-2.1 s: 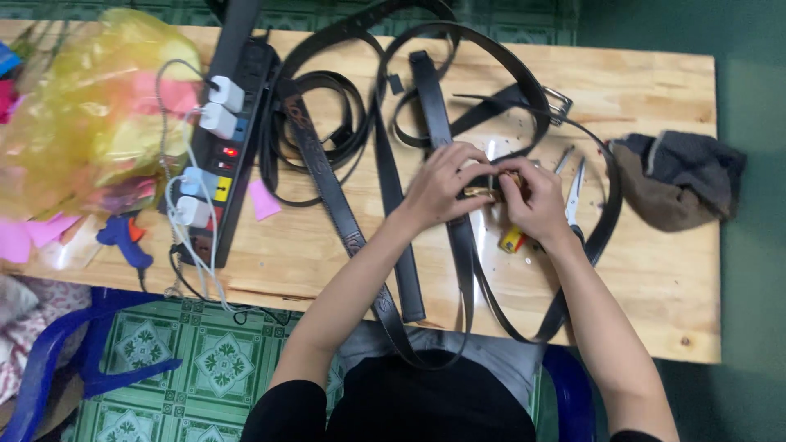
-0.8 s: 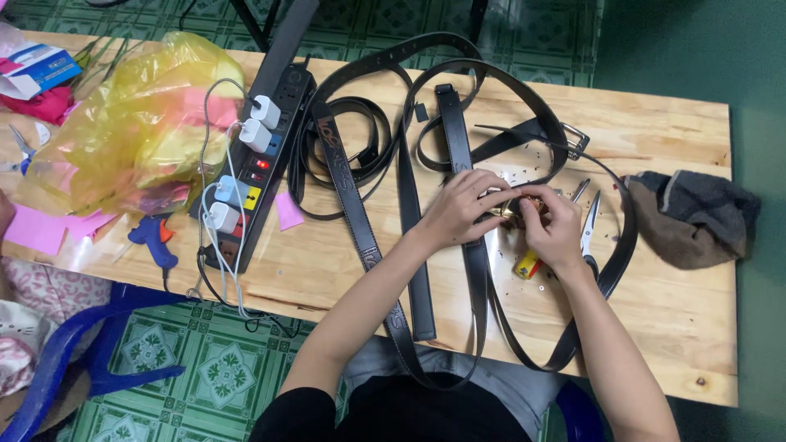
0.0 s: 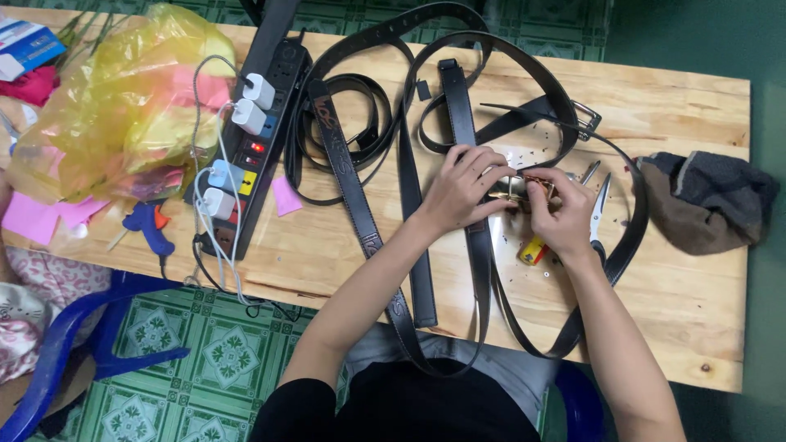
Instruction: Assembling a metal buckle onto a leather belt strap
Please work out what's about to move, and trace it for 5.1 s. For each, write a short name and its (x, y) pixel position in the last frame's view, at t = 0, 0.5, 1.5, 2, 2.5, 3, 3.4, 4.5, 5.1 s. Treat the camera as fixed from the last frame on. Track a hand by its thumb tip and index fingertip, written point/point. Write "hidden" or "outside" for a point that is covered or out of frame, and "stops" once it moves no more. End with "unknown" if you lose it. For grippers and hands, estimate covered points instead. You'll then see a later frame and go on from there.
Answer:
gold and black metal belt buckle: (517, 190) (518, 190) (523, 188) (531, 176) (522, 190) stops
left hand: (516, 204)/(514, 170) (514, 201)/(513, 168) (517, 199)/(518, 169) (515, 187)/(520, 152) (520, 203)/(523, 172) (515, 196)/(518, 166) (508, 196)/(515, 167) (511, 192)/(516, 162) (516, 199)/(522, 173)
right hand: (531, 183)/(523, 175) (532, 183)/(526, 173) (538, 179)/(531, 173) (539, 176)/(539, 162) (528, 183)/(524, 172) (535, 180)/(528, 169) (534, 180)/(529, 168) (539, 177)/(532, 165) (532, 181)/(525, 171)

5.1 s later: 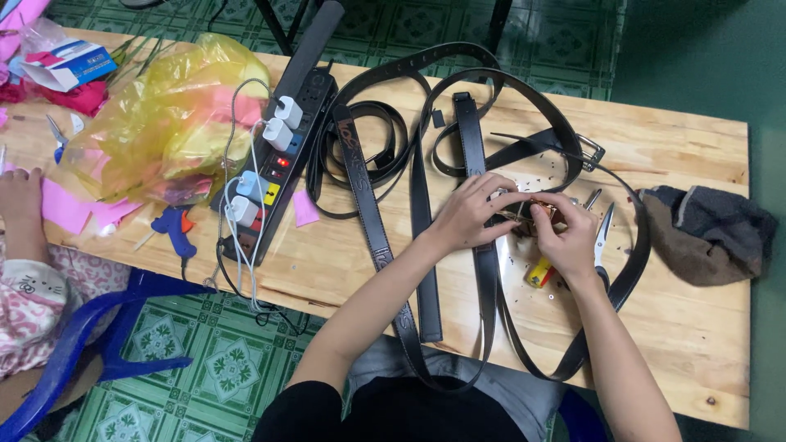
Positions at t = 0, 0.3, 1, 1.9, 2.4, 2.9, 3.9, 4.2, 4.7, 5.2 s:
left hand: (521, 221)/(526, 197) (517, 218)/(522, 194) (516, 214)/(524, 191) (524, 225)/(529, 202) (521, 224)/(524, 195) (521, 223)/(521, 188) (524, 224)/(523, 175) (525, 227)/(525, 185) stops
right hand: (536, 205)/(529, 196) (538, 203)/(532, 192) (541, 202)/(537, 192) (534, 207)/(529, 197) (544, 200)/(538, 190) (512, 231)/(519, 201) (511, 229)/(519, 201) (515, 222)/(526, 198) stops

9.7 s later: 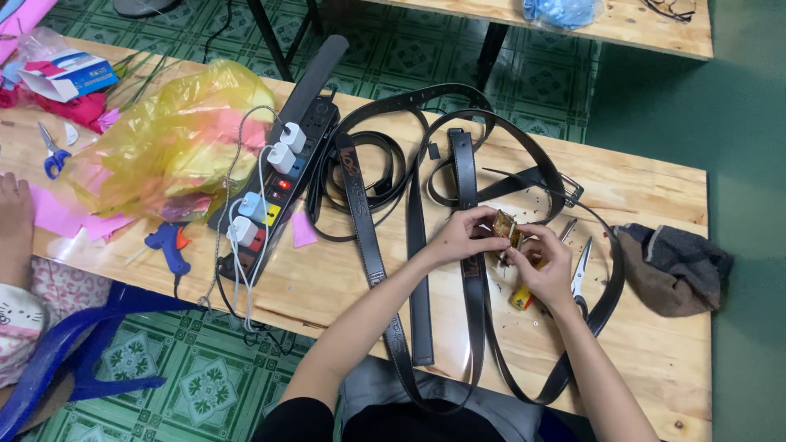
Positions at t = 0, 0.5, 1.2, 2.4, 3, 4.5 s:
gold and black metal belt buckle: (507, 228) (508, 231) (510, 232) (504, 235) (495, 221) (508, 288)
left hand: (510, 248)/(510, 221) (511, 252)/(511, 222) (512, 249)/(512, 222) (510, 248)/(511, 216) (506, 242)/(503, 209) (494, 293)/(498, 282)
right hand: (510, 251)/(518, 227) (510, 251)/(520, 227) (505, 252)/(516, 227) (510, 254)/(527, 255) (472, 312)/(446, 295) (502, 295)/(511, 270)

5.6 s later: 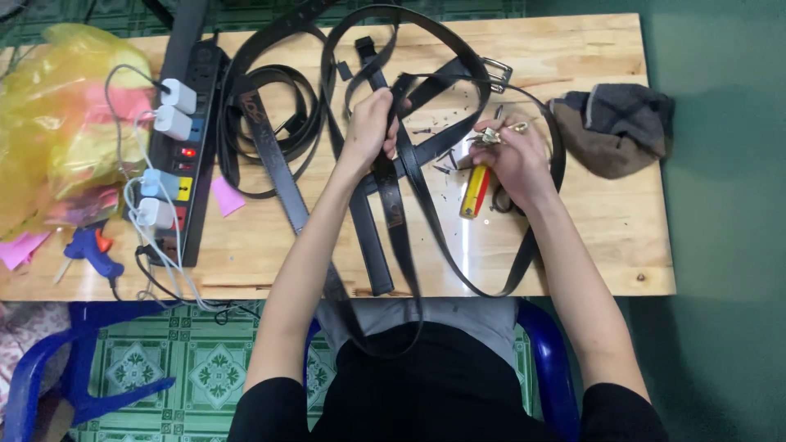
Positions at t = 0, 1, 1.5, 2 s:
gold and black metal belt buckle: (495, 135) (513, 139) (501, 144) (496, 147)
left hand: (388, 94)/(408, 102) (462, 163)/(459, 130) (467, 168)/(465, 135) (470, 182)/(470, 135)
right hand: (503, 130)/(505, 120) (506, 152)/(517, 125) (485, 158)/(505, 129) (478, 164)/(494, 134)

